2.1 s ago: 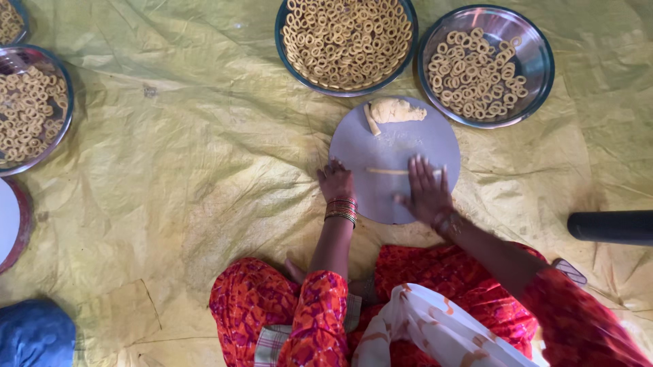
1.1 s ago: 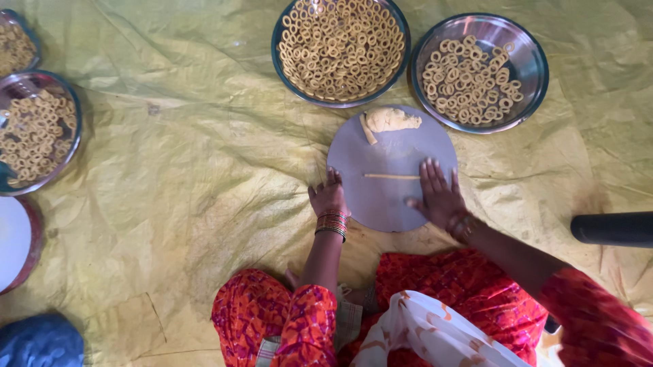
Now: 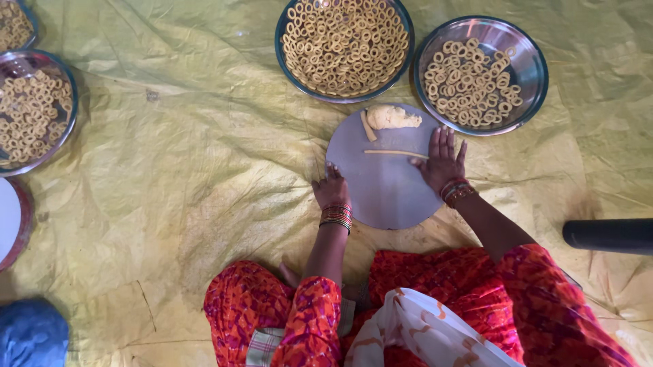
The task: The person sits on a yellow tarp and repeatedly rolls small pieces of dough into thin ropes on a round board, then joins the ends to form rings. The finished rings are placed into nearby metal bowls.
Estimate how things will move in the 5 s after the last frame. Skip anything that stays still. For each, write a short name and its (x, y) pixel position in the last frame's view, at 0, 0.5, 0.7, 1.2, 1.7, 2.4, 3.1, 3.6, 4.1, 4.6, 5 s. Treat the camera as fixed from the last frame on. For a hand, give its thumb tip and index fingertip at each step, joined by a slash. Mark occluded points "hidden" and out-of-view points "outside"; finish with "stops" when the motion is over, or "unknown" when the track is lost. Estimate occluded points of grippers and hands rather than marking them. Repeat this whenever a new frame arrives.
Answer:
thin dough rope: (403, 153) (404, 172) (403, 153) (408, 197) (409, 149) (407, 169) (408, 158) (403, 160) (402, 169) (403, 188) (403, 170)
right hand: (411, 160)/(438, 131) (418, 188)/(437, 154) (413, 166)/(439, 135) (430, 227)/(445, 189) (445, 136)/(471, 107) (426, 186)/(446, 153) (440, 205)/(468, 174) (397, 150)/(429, 119) (387, 185)/(412, 154) (388, 225)/(409, 189) (374, 175)/(402, 145)

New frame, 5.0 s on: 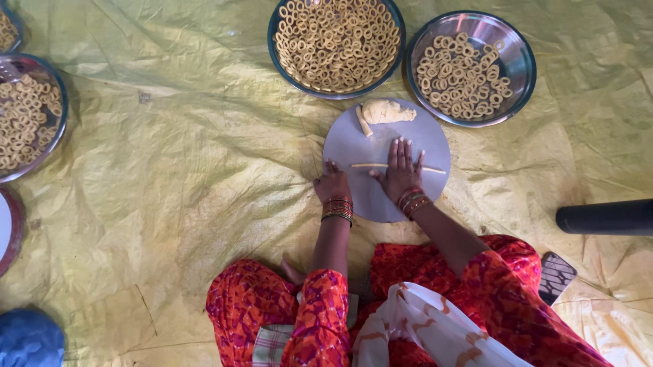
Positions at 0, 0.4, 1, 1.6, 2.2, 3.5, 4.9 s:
thin dough rope: (398, 166) (398, 194) (398, 158) (395, 165) (399, 160) (391, 174) (389, 177)
left hand: (335, 176)/(331, 161) (335, 175)/(332, 160) (335, 176)/(331, 162) (335, 176)/(331, 159) (347, 207)/(339, 187) (329, 200)/(332, 179) (328, 188)/(318, 170)
right hand: (370, 172)/(396, 142) (389, 232)/(405, 193) (387, 189)/(407, 155) (366, 180)/(390, 149) (361, 176)/(383, 143) (341, 207)/(358, 170) (336, 200)/(345, 161)

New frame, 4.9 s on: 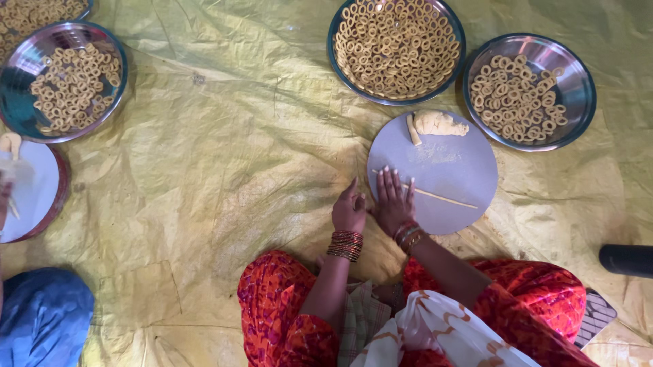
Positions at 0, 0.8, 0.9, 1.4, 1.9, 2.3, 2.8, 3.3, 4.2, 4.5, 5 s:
thin dough rope: (424, 193) (426, 185) (427, 184) (426, 184) (424, 185) (422, 201) (426, 197) (428, 188) (421, 207) (424, 189) (418, 191)
right hand: (367, 208)/(382, 171) (373, 184)/(398, 152) (372, 183)/(398, 150) (374, 177)/(397, 145) (370, 190)/(389, 156) (368, 224)/(389, 188) (377, 212)/(400, 181) (381, 188)/(408, 159) (378, 235)/(404, 202) (393, 193)/(422, 168) (388, 203)/(416, 174)

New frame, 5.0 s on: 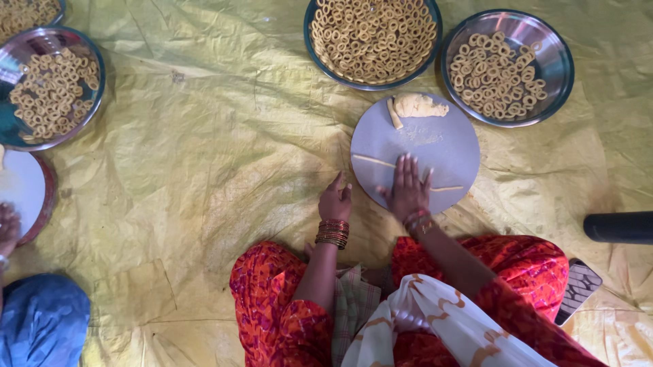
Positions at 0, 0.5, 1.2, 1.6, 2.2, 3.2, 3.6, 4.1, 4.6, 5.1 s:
thin dough rope: (406, 173) (406, 184) (401, 183) (405, 174) (411, 173) (408, 164) (407, 163) (408, 172) (408, 166) (420, 169)
left hand: (350, 185)/(341, 170) (350, 185)/(342, 171) (354, 189)/(350, 173) (352, 188)/(346, 172) (349, 187)/(341, 170) (348, 190)/(339, 172) (349, 190)/(342, 173) (360, 159)/(361, 144) (365, 161)/(366, 161) (379, 177)/(376, 168)
right hand: (376, 187)/(403, 156) (379, 215)/(403, 182) (381, 212)/(402, 176) (373, 189)/(399, 157) (425, 145)/(454, 128) (393, 175)/(421, 155) (437, 170)/(464, 149) (447, 199)/(443, 184) (448, 175)/(450, 158) (389, 176)/(385, 166)

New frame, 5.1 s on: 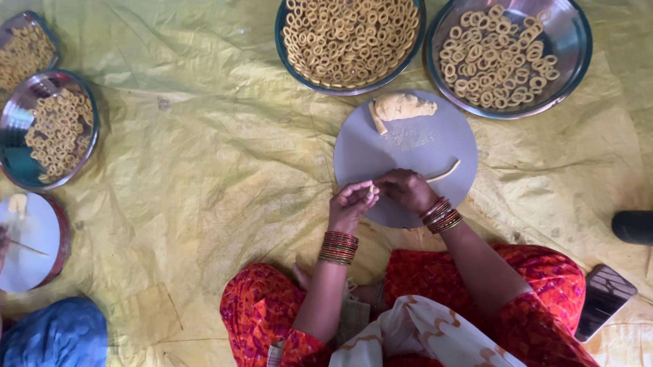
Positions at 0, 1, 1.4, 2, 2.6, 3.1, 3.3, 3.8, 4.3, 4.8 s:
thin dough rope: (418, 181) (426, 184) (425, 181) (433, 181) (404, 193) (426, 188) (426, 188) (398, 184) (409, 174) (412, 167)
small dough ring: hidden hidden hidden (369, 191) (429, 133) hidden hidden hidden hidden hidden
left hand: (371, 195)/(369, 184) (363, 188)/(358, 178) (369, 191)/(368, 184) (367, 193)/(363, 178) (422, 128)/(428, 108) (520, 65)/(531, 50) (473, 90)/(477, 83) (354, 165)/(363, 156) (365, 166)/(360, 164) (367, 157)/(365, 153)
right hand: (384, 193)/(377, 182) (382, 194)/(376, 189) (380, 190)/(375, 184) (391, 178)/(385, 168) (406, 170)/(402, 161) (391, 178)/(390, 169) (390, 175)/(391, 172) (396, 163)/(394, 154) (380, 189)/(383, 164) (383, 173)/(383, 165)

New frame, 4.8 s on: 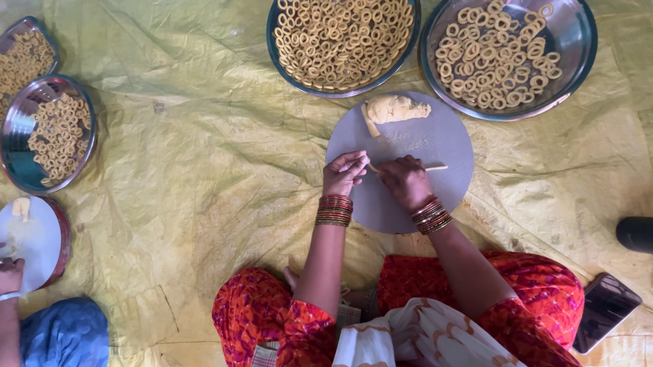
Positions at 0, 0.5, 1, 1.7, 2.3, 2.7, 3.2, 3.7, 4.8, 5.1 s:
thin dough rope: (406, 170) (406, 170) (414, 170) (423, 176) (423, 176) (423, 176) (411, 170) (401, 164) (404, 165) (410, 160)
small dough ring: hidden hidden (368, 174) (380, 169) (393, 148) hidden hidden hidden hidden hidden
left hand: (364, 159)/(364, 155) (372, 166)/(370, 161) (370, 171)/(368, 163) (372, 169)/(373, 156) (362, 171)/(362, 165) (372, 169)/(383, 148) (381, 155)/(376, 153) (373, 152)/(376, 149) (379, 163)/(380, 156) (379, 160)/(380, 155)
right hand: (381, 175)/(381, 167) (381, 176)/(379, 165) (389, 170)/(385, 158) (392, 157)/(379, 159) (405, 156)/(400, 144) (435, 136)/(432, 123) (394, 163)/(402, 143) (392, 163)/(396, 152) (393, 162)/(393, 153) (403, 158)/(396, 144)

